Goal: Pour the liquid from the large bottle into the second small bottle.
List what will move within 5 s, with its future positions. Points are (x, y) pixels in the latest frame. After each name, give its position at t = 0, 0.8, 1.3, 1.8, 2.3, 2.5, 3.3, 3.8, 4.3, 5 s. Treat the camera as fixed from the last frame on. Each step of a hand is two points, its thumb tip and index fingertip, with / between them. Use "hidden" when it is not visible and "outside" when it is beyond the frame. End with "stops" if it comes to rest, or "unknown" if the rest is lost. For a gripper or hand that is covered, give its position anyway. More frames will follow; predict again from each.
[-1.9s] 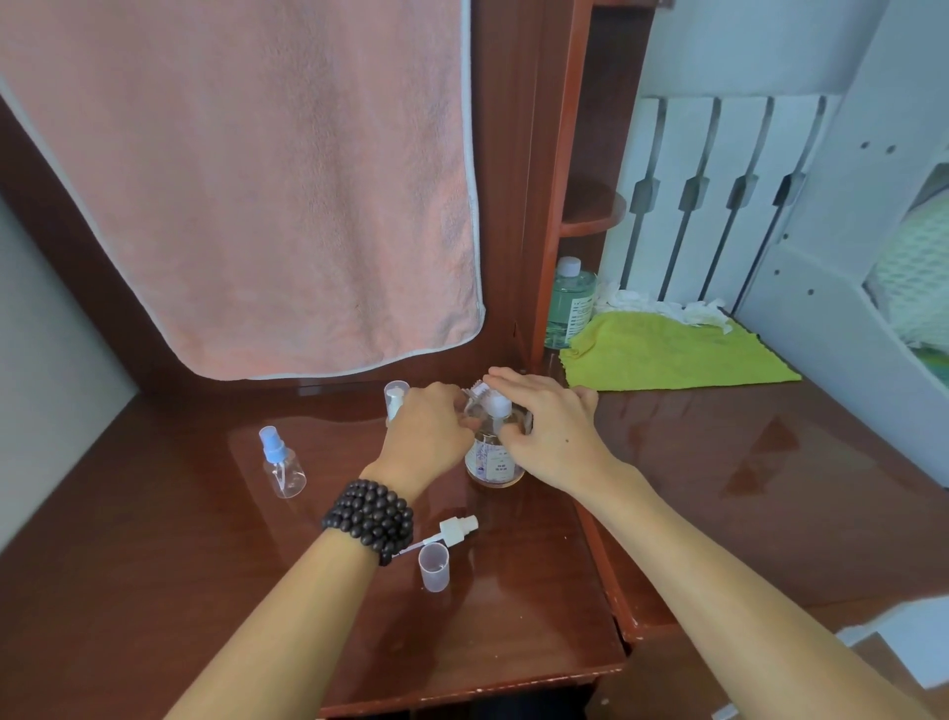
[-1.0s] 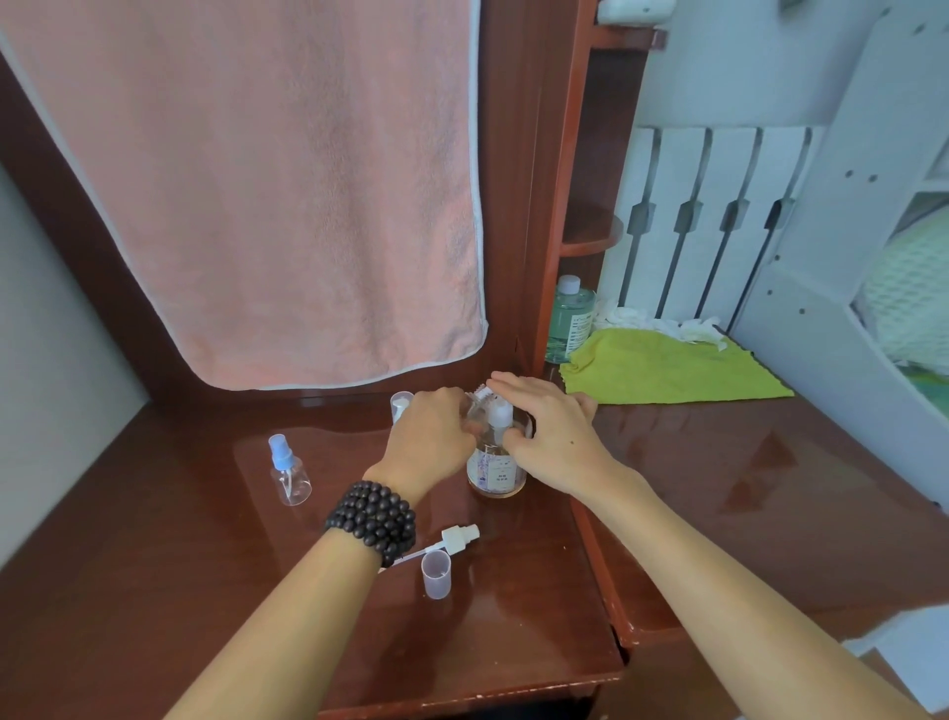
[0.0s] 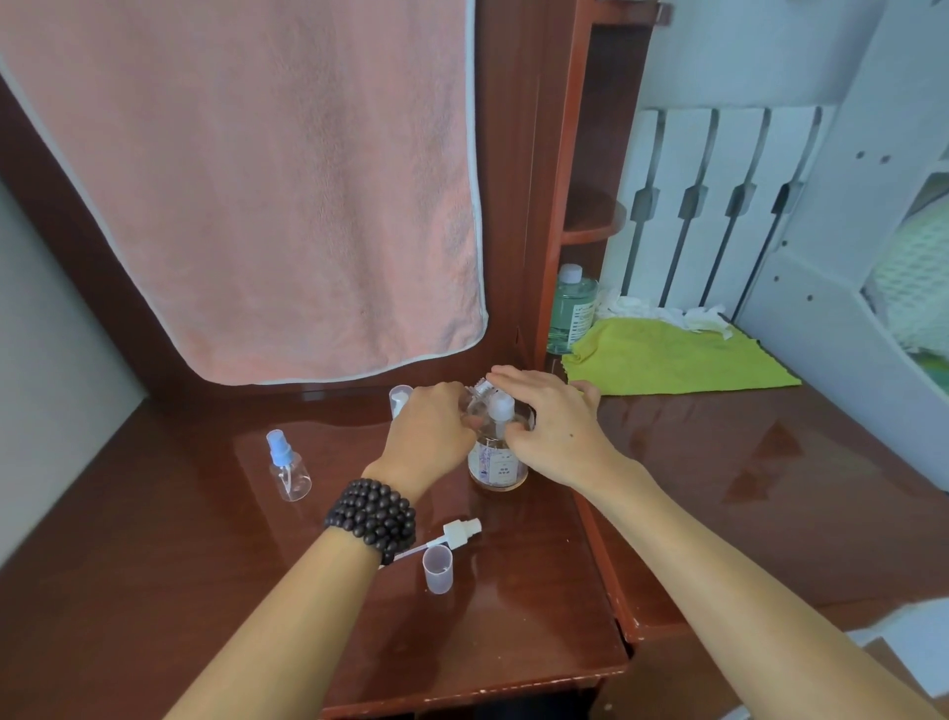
right hand: (515, 425)/(485, 374) (530, 420)/(486, 379) (535, 421)/(487, 371) (534, 424)/(486, 375) (535, 426)/(489, 378) (532, 423)/(487, 374) (527, 414)/(486, 371) (527, 426)/(487, 384) stops

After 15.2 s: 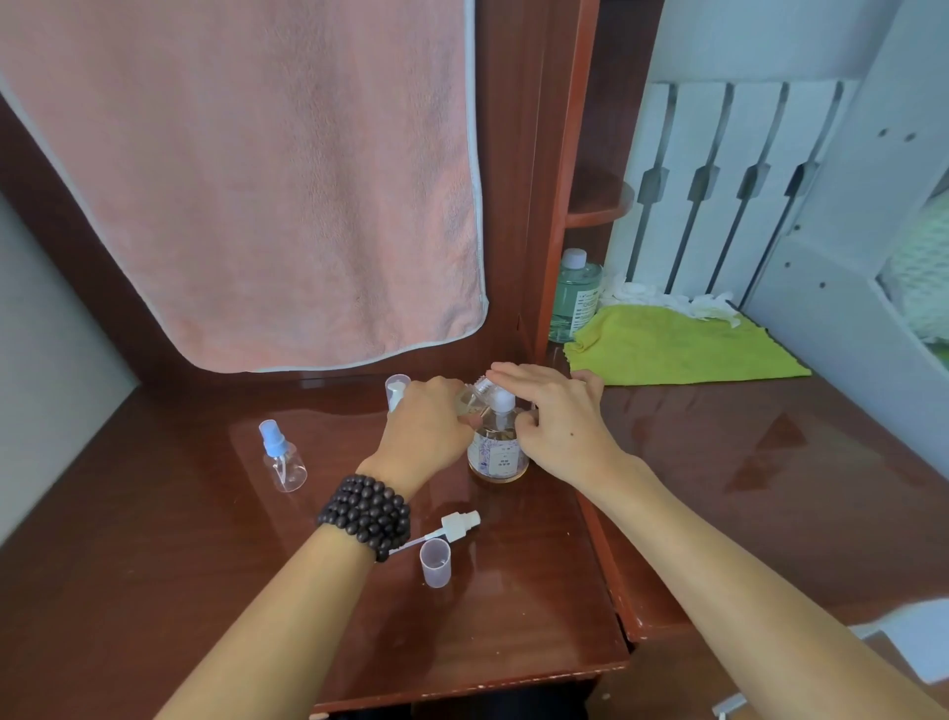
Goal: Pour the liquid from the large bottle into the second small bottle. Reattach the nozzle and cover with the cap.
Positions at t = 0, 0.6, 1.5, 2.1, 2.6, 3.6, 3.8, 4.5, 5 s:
small clear bottle: (470, 401) (469, 398) (457, 398) (406, 411) (324, 472) (367, 462) (396, 460) (412, 464) (410, 467)
white pump nozzle with tube: (457, 526) (457, 526) (457, 526) (457, 526) (448, 527) (513, 372) (483, 380) (450, 416) (442, 429)
left hand: (468, 409)/(466, 414) (466, 408)/(466, 414) (465, 410)/(461, 397) (425, 402)/(413, 371) (341, 460)/(326, 420) (388, 468)/(374, 432) (419, 478)/(408, 436) (448, 482)/(436, 443) (444, 483)/(434, 441)
right hand: (533, 417)/(486, 374) (534, 411)/(486, 372) (530, 414)/(486, 359) (492, 433)/(449, 402) (455, 524)/(433, 515) (512, 388)/(496, 368) (489, 395)/(460, 368) (426, 434)/(445, 430) (455, 439)/(419, 408)

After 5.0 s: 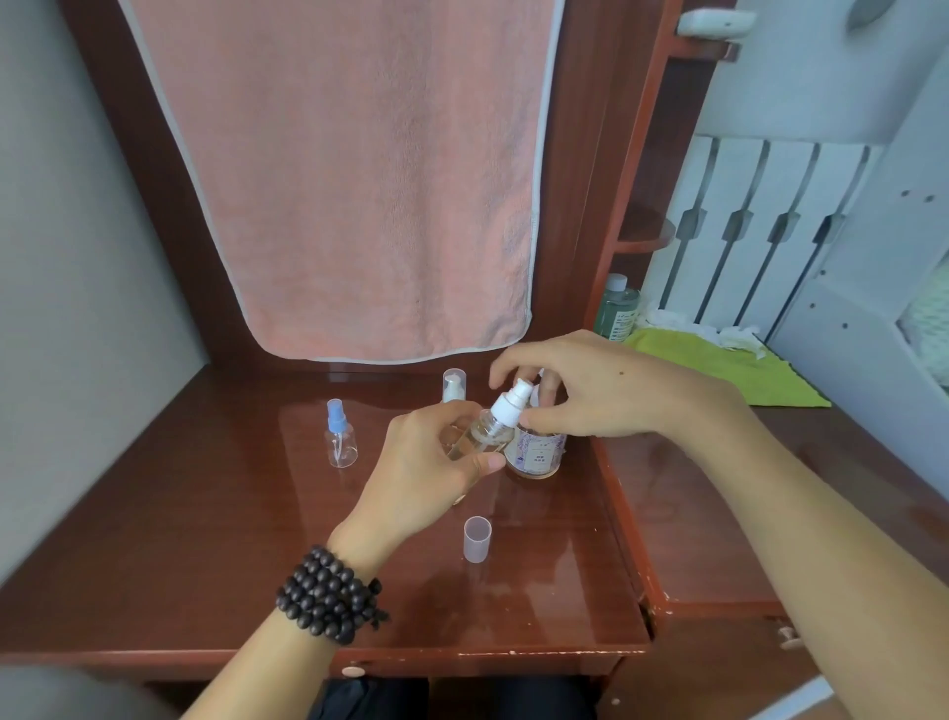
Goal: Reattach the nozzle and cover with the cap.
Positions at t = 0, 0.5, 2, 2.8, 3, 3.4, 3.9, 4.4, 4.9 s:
small clear bottle: (474, 439) (472, 444) (474, 438) (392, 481) (374, 500) (390, 504) (401, 483) (399, 443) (401, 430)
white pump nozzle with tube: (510, 405) (509, 412) (512, 407) (415, 420) (403, 430) (418, 436) (422, 425) (404, 397) (404, 394)
translucent plastic cap: (476, 539) (476, 539) (476, 539) (476, 539) (467, 530) (442, 368) (424, 410) (404, 384) (404, 383)
left hand: (502, 456)/(496, 420) (504, 461)/(496, 426) (486, 454)/(500, 414) (415, 466)/(412, 431) (407, 480)/(403, 440) (420, 486)/(418, 448) (424, 466)/(428, 430) (404, 436)/(409, 409) (406, 423)/(406, 403)
right hand: (520, 416)/(491, 387) (499, 429)/(498, 397) (490, 411)/(504, 417) (468, 555)/(456, 508) (462, 536)/(468, 540) (450, 357)/(434, 340) (424, 414)/(427, 394) (448, 410)/(446, 369) (461, 448)/(454, 415)

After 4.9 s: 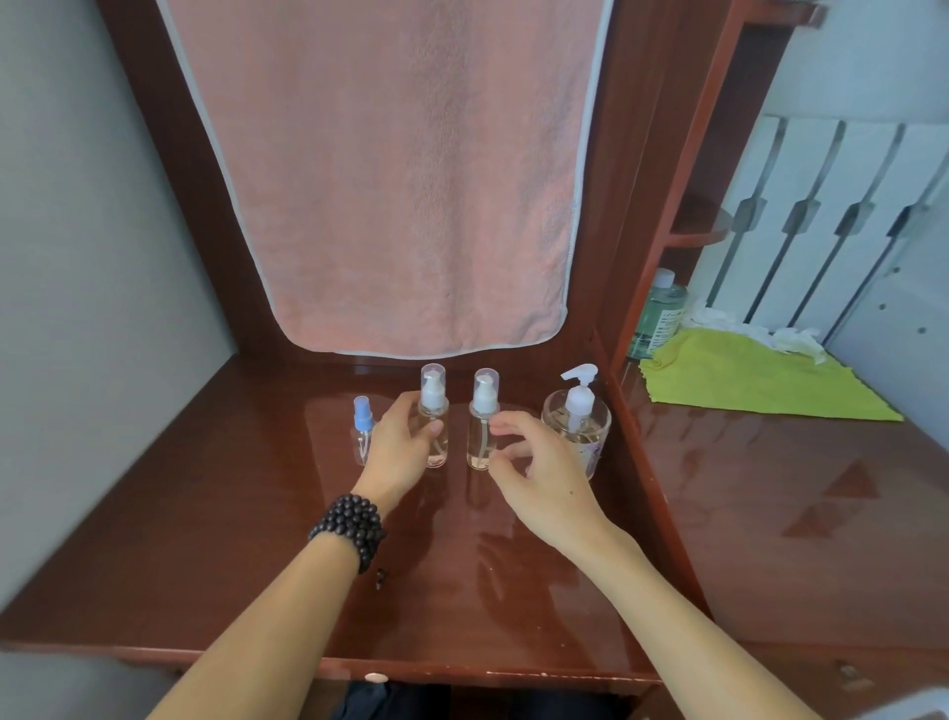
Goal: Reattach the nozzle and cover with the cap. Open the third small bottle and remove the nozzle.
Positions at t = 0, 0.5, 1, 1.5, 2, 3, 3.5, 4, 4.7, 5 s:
short clear spray bottle: (363, 447) (362, 445) (361, 443) (437, 428) (507, 440) (492, 447) (415, 424) (421, 445) (454, 438) (524, 415)
blue spray nozzle with tube: (362, 413) (362, 413) (362, 414) (480, 402) (569, 417) (555, 429) (576, 440) (518, 520) (528, 522) (528, 522)
left hand: (434, 423)/(434, 402) (407, 425)/(392, 373) (380, 443)/(350, 413) (469, 440)/(453, 389) (534, 454)/(543, 429) (518, 460)/(522, 430) (444, 412)/(434, 393) (433, 438)/(425, 420) (466, 436)/(458, 415) (539, 420)/(524, 400)
right hand: (494, 455)/(486, 419) (480, 448)/(471, 418) (453, 486)/(434, 458) (481, 403)/(490, 383) (543, 418)/(542, 423) (526, 436)/(526, 407) (562, 443)/(567, 431) (509, 524)/(504, 504) (511, 472)/(520, 449) (612, 402)/(587, 366)

